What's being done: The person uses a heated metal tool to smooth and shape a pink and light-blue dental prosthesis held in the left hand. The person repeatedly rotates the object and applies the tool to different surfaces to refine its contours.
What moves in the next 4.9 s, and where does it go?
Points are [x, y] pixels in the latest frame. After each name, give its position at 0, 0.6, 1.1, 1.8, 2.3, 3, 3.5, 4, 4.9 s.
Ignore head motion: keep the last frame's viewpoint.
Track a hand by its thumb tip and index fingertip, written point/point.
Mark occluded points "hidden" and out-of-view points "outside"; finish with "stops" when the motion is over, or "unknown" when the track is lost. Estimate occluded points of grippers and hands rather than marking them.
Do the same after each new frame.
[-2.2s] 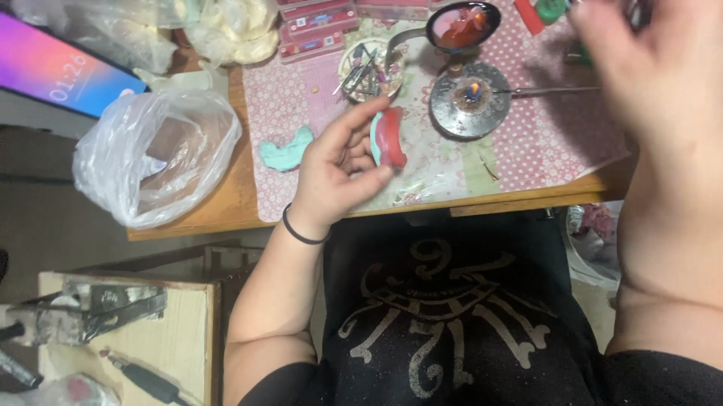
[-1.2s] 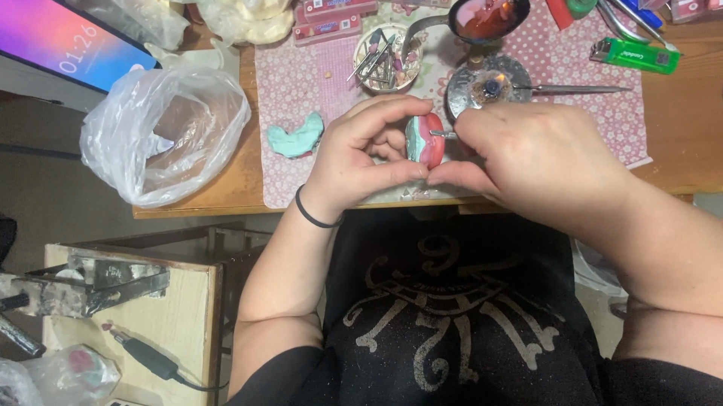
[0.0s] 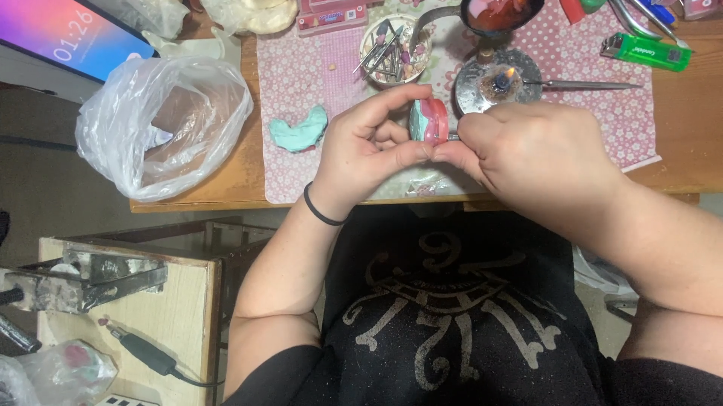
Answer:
pink wax denture on light-blue cast: [429, 124] [424, 122] [419, 121] [412, 114] [408, 106] [400, 103] [403, 110] [402, 120] [412, 122]
flat-handled steel scalpel: [453, 135] [447, 132] [441, 130] [436, 132] [432, 133] [458, 136] [482, 139] [692, 87] outside
thin pink wax strip: hidden hidden hidden hidden hidden hidden [437, 114] [665, 49] hidden
left hand: [433, 151]/[426, 93] [423, 135]/[419, 86] [415, 125]/[418, 83] [407, 116]/[411, 78] [397, 106]/[406, 72] [392, 108]/[394, 67] [404, 131]/[394, 77] [413, 157]/[379, 64] [429, 152]/[397, 84]
right hand: [437, 152]/[491, 149] [422, 157]/[486, 144] [411, 168]/[478, 141] [410, 151]/[471, 141] [409, 145]/[467, 144] [418, 141]/[461, 125] [443, 127]/[452, 124] [627, 76]/[681, 57] [667, 29]/[673, 31]

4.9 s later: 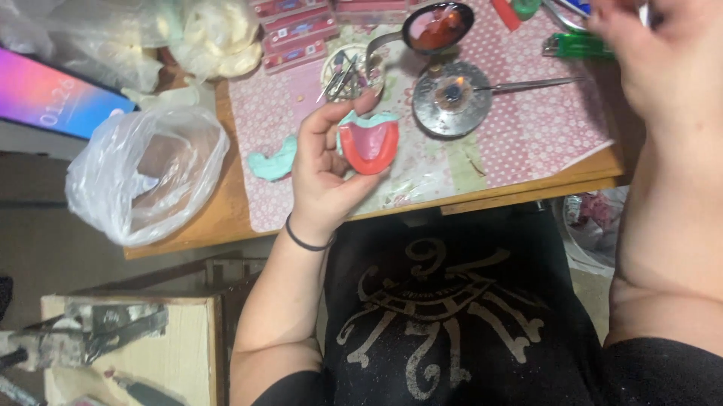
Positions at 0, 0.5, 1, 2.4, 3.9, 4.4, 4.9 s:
pink wax denture on light-blue cast: [368, 142] [369, 137] [346, 129] [259, 101] [382, 119] [393, 133] [396, 138]
flat-handled steel scalpel: [645, 14] hidden hidden [531, 128] [569, 108] stops
slim metal wax spatula: [529, 85] [529, 85] [529, 85] [529, 85] [536, 88] [527, 44] [495, 113]
left hand: [390, 167]/[348, 111] [391, 168]/[348, 101] [372, 156]/[321, 92] [273, 117]/[232, 75] [404, 149]/[371, 86] [411, 155]/[385, 99] [416, 160]/[386, 105]

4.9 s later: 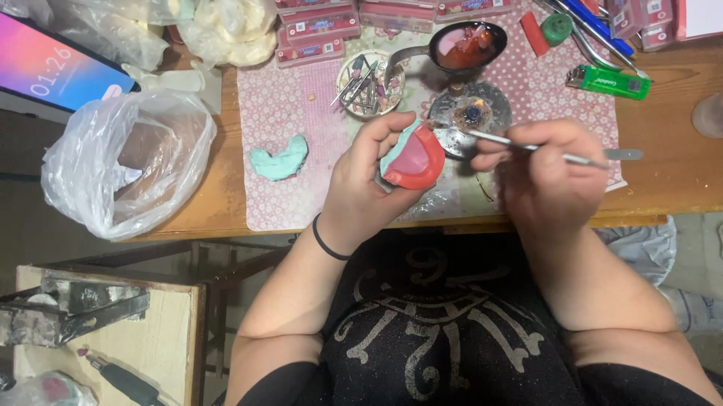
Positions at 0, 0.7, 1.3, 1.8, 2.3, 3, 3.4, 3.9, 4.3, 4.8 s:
slim metal wax spatula: [520, 143] [503, 165] [505, 171] [505, 170] [554, 127] [553, 119] [578, 102] [559, 83] [479, 176] [475, 178]
right hand: [539, 142]/[516, 136] [521, 174]/[499, 159] [527, 175]/[502, 161] [515, 179]/[490, 163] [578, 116]/[543, 118] [580, 105]/[552, 109] [596, 90]/[569, 94] [580, 76]/[562, 73] [496, 184]/[474, 170] [490, 190]/[468, 172]

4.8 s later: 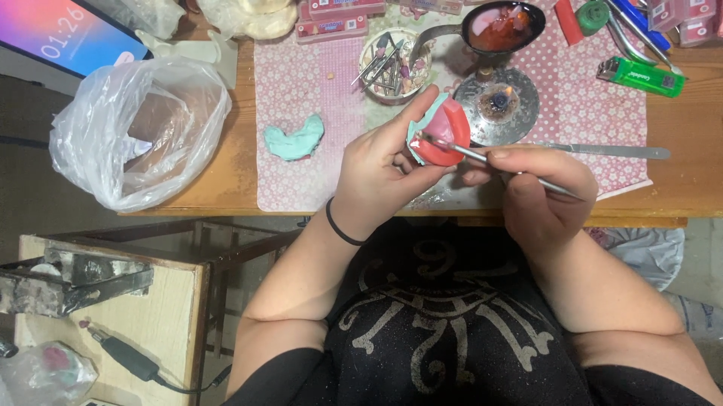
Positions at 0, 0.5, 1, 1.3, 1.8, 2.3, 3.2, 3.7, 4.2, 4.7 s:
pink wax denture on light-blue cast: [439, 132] [441, 133] [439, 133] [437, 132] [436, 132] [420, 123] [433, 106] [432, 118] [433, 126] [433, 129]
slim metal wax spatula: [506, 168] [502, 170] [502, 175] [502, 177] [497, 178] [594, 109] [625, 49] [602, 99] [548, 140] [602, 106]
left hand: [447, 163]/[431, 95] [448, 163]/[432, 94] [447, 164]/[430, 96] [447, 163]/[426, 97] [444, 165]/[427, 96] [434, 165]/[419, 85] [446, 149]/[421, 62] [429, 139]/[436, 79] [424, 143]/[444, 90] [431, 146]/[434, 88]
right hand: [520, 182]/[496, 162] [522, 181]/[498, 162] [523, 187]/[497, 173] [525, 186]/[501, 174] [514, 189]/[489, 173] [618, 95]/[590, 101] [636, 33]/[616, 36] [614, 82]/[587, 90] [552, 136]/[542, 134] [615, 85]/[586, 99]

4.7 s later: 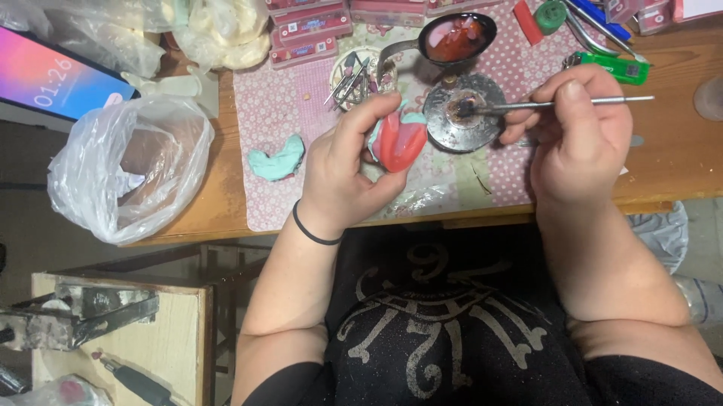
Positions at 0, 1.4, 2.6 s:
slim metal wax spatula: [557, 104] [553, 62] [510, 147]
left hand: [400, 156]/[392, 103] [389, 141]/[388, 94] [387, 151]/[388, 102]
right hand: [564, 83]/[542, 98] [564, 49]/[546, 52] [500, 145]/[486, 141]

